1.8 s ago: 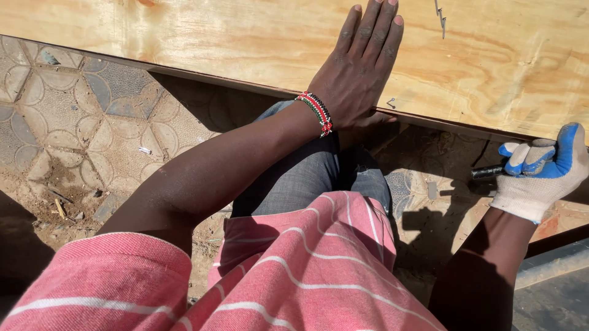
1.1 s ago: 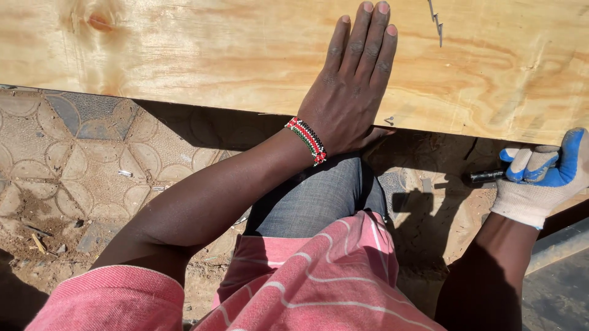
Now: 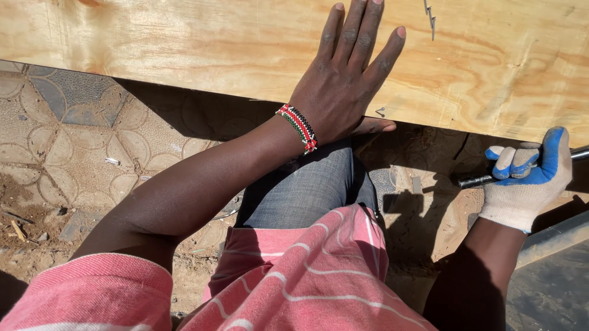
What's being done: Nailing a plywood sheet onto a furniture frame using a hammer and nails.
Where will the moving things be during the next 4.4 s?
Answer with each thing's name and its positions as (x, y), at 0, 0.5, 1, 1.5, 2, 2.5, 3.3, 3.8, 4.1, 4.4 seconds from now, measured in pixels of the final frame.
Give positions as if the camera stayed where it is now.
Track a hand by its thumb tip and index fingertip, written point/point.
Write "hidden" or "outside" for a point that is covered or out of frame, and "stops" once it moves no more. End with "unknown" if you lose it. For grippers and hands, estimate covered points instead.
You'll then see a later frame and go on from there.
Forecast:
black metal hammer: (525, 171) (533, 168) (558, 162) (559, 194) (429, 143) (428, 144) (483, 155) (543, 206) (529, 194) (451, 146)
right hand: (561, 134)/(531, 174) (553, 136)/(536, 171) (537, 145)/(529, 178) (517, 216)/(499, 226) (433, 216)/(429, 201) (446, 200)/(423, 209) (477, 193)/(453, 221) (480, 210)/(479, 218) (453, 235)/(513, 224) (469, 195)/(445, 207)

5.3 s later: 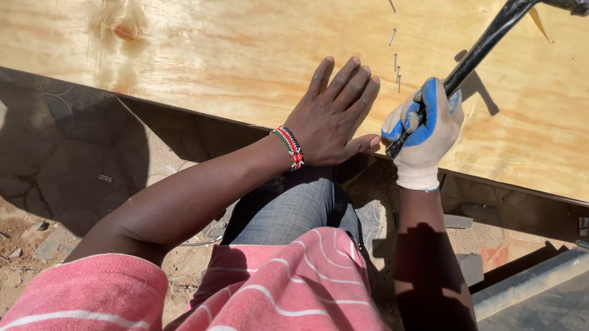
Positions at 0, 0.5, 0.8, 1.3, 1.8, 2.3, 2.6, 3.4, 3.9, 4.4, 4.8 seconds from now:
black metal hammer: (483, 46) (513, 50) (497, 48) (463, 55) (357, 56) (291, 113) (282, 112) (274, 120) (298, 126) (272, 121) (280, 103)
small steel nail: hidden hidden (415, 59) (329, 71) (225, 87) (237, 103) (240, 102) (238, 106) (240, 110) stops
left hand: (388, 144)/(382, 73) (393, 64)/(397, 64) (395, 63)/(398, 51) (226, 65)/(236, 66) (225, 88)/(234, 87) (238, 105)/(245, 107) (242, 105)/(247, 106) (238, 107)/(242, 106) (255, 119)/(255, 59) (258, 133)/(249, 41) (258, 133)/(248, 43)
right hand: (412, 93)/(421, 111) (447, 84)/(429, 122) (432, 82)/(428, 113) (418, 83)/(425, 105) (351, 130)/(350, 123) (321, 189)/(317, 181) (313, 169)/(311, 174) (309, 171)/(320, 177) (326, 182)/(320, 180) (305, 172)/(304, 157) (314, 159)/(312, 146)

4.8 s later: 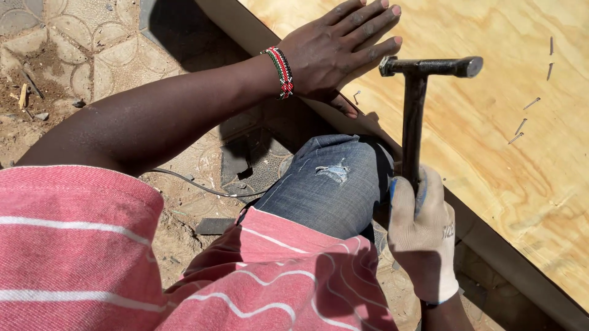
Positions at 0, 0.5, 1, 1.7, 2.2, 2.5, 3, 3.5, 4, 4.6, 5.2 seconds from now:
black metal hammer: (414, 110) (385, 130) (461, 104) (451, 113) (385, 129) (385, 131) outside outside outside outside outside
left hand: (358, 126)/(399, 40) (358, 124)/(400, 37) (362, 130)/(402, 41) (362, 125)/(402, 37) (357, 125)/(400, 38) (355, 121)/(399, 39) (398, 106)/(415, 32) unknown
right hand: (421, 178)/(418, 165) (395, 187)/(401, 183) (424, 186)/(430, 183) (419, 182)/(429, 185) (409, 174)/(424, 181) (397, 181)/(400, 181) (532, 178)/(525, 190) (525, 175)/(516, 185) (538, 175)/(525, 186) (530, 175)/(520, 188) (548, 185)/(527, 192)

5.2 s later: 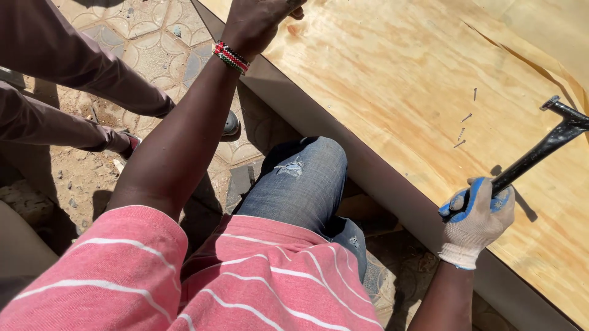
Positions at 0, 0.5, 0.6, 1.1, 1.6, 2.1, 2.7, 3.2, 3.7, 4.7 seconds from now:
black metal hammer: (538, 154) (535, 160) (547, 158) (531, 166) (386, 153) (300, 86) (300, 77) (301, 124) (272, 132) (309, 59)
small steel nail: hidden hidden hidden (297, 26) (284, 64) (286, 63) (287, 64) (286, 70) stops
right hand: (485, 178)/(472, 188) (480, 185)/(469, 191) (485, 184)/(474, 190) (486, 186)/(473, 192) (371, 187)/(370, 186) (299, 132)/(299, 125) (298, 116)/(308, 118) (304, 151)/(310, 154) (291, 141)/(300, 139) (310, 96)/(301, 110)

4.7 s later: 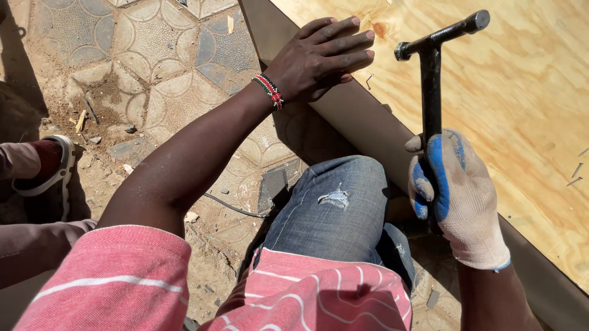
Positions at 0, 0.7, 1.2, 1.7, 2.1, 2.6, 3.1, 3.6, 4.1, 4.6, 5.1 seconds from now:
black metal hammer: (431, 87) (478, 59) (450, 85) (466, 67) (393, 97) outside outside outside outside (433, 119) (338, 50)
small steel nail: outside outside outside outside outside outside outside (538, 90) (472, 57) outside (288, 1)
left hand: (353, 72)/(373, 55) (353, 74)/(372, 56) (354, 73)/(373, 55) (353, 74)/(373, 55) (352, 73)/(373, 57) (346, 74)/(369, 51) (534, 123)/(540, 110) (558, 116)/(573, 109) (460, 62)/(470, 53) outside (290, 3)/(288, 12)
right hand: (430, 138)/(409, 152) (430, 172)/(416, 156) (464, 139)/(450, 143) (434, 158)/(422, 157) (408, 163)/(402, 148) (556, 196)/(540, 209) outside outside outside (429, 165)/(427, 179) (340, 112)/(328, 103)

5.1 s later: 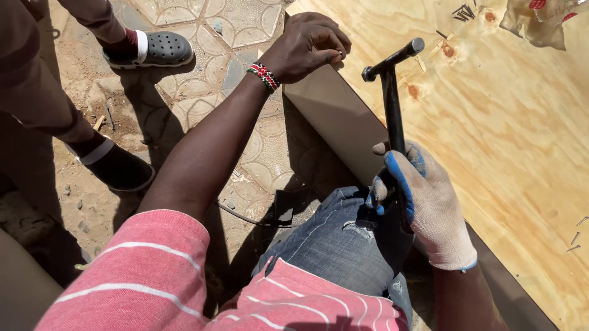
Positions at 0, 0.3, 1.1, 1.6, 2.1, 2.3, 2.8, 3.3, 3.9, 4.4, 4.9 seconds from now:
black metal hammer: (393, 109) (385, 85) (390, 81) (331, 129) (324, 132) (338, 114) (373, 64) (410, 41) (367, 85) (359, 78) (476, 158)
left hand: (341, 58)/(338, 65) (341, 58)/(339, 65) (334, 59)/(341, 52) (327, 62)/(342, 41) (328, 60)/(340, 40) (327, 59)/(339, 38) (327, 59)/(341, 39) (327, 59)/(342, 42) (329, 61)/(345, 41) (328, 62)/(344, 41) (324, 59)/(342, 32)
right hand: (389, 161)/(375, 151) (383, 141)/(372, 135) (390, 136)/(389, 134) (361, 161)/(352, 156) (339, 154)/(347, 150) (349, 145)/(356, 155) (385, 97)/(373, 122) (401, 102)/(393, 127) (373, 138)/(363, 107) (392, 96)/(394, 116) (467, 205)/(466, 221)

